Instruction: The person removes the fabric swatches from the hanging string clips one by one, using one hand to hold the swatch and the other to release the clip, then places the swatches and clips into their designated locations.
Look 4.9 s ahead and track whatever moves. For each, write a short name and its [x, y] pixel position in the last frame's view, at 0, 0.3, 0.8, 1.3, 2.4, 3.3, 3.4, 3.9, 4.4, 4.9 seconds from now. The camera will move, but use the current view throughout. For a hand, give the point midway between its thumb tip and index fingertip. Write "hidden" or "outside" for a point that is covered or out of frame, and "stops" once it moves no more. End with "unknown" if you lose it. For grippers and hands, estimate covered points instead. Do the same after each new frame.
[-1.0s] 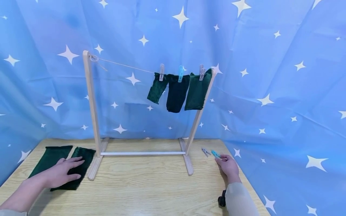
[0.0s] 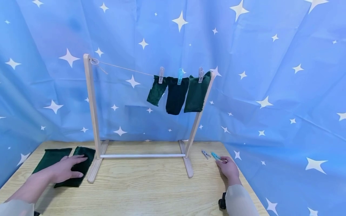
long green velvet swatch: [78, 167] [77, 166] [68, 154] stops
left hand: [89, 167] [87, 170] [87, 166] [94, 154] [143, 109] [159, 84] [160, 84] [162, 87] stops
right hand: [224, 160] [223, 159] [224, 160] [228, 153] [194, 103] [165, 68] [164, 69] [164, 75] [164, 74] [170, 73]

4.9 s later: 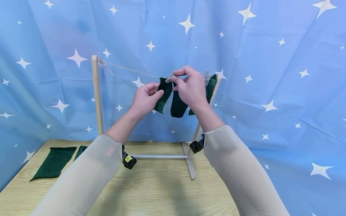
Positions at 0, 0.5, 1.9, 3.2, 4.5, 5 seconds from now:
small green fabric swatch: [164, 95] [164, 102] [133, 144] [112, 168] [113, 180] [113, 179]
translucent gray clothespin: [170, 79] [185, 81] [207, 164] [204, 162] stops
left hand: [168, 88] [167, 92] [136, 134] [119, 153] [117, 179] [120, 179]
right hand: [177, 75] [194, 80] [215, 164] [212, 166] stops

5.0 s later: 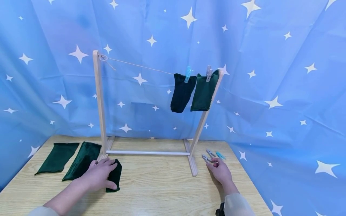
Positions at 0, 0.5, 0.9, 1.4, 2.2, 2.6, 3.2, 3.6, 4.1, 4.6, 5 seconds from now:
left hand: [122, 175] [120, 176] [119, 178] [119, 177] [130, 161] [137, 154] [149, 137] [166, 117] [178, 92] [181, 85] [185, 84]
right hand: [214, 163] [214, 163] [214, 163] [214, 163] [222, 154] [222, 141] [216, 115] [206, 97] [198, 75] [192, 69] [192, 67]

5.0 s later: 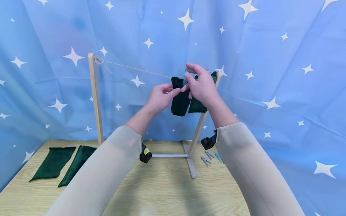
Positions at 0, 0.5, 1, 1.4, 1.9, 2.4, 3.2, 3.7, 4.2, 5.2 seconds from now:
dark green fabric swatch: [181, 98] [179, 97] [180, 98] [179, 102] [163, 118] [145, 146] [133, 165] [131, 171] [130, 175] [131, 180]
turquoise clothespin: [185, 78] [186, 79] [187, 79] [189, 74] [200, 98] [210, 135] [222, 170] [221, 168] [220, 166] [219, 165]
left hand: [183, 86] [182, 88] [182, 85] [179, 86] [162, 102] [146, 129] [134, 151] [132, 156] [133, 160] [135, 165]
right hand: [189, 69] [189, 73] [194, 74] [199, 70] [209, 96] [218, 136] [228, 169] stops

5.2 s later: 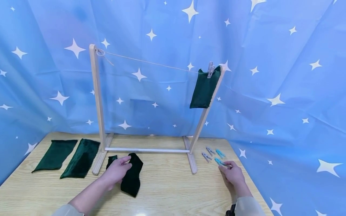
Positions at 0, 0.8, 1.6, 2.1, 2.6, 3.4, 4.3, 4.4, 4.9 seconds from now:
dark green fabric swatch: [132, 175] [133, 176] [136, 176] [136, 175] [138, 172] [137, 172] [136, 182] stops
left hand: [136, 160] [135, 161] [137, 170] [133, 193] [135, 186] [137, 185] [141, 184] [139, 185] [142, 175]

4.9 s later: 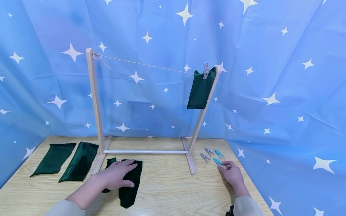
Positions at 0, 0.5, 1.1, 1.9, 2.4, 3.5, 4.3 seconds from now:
right hand: [226, 165] [225, 166] [227, 165] [233, 122] [231, 92] [210, 64] [212, 68]

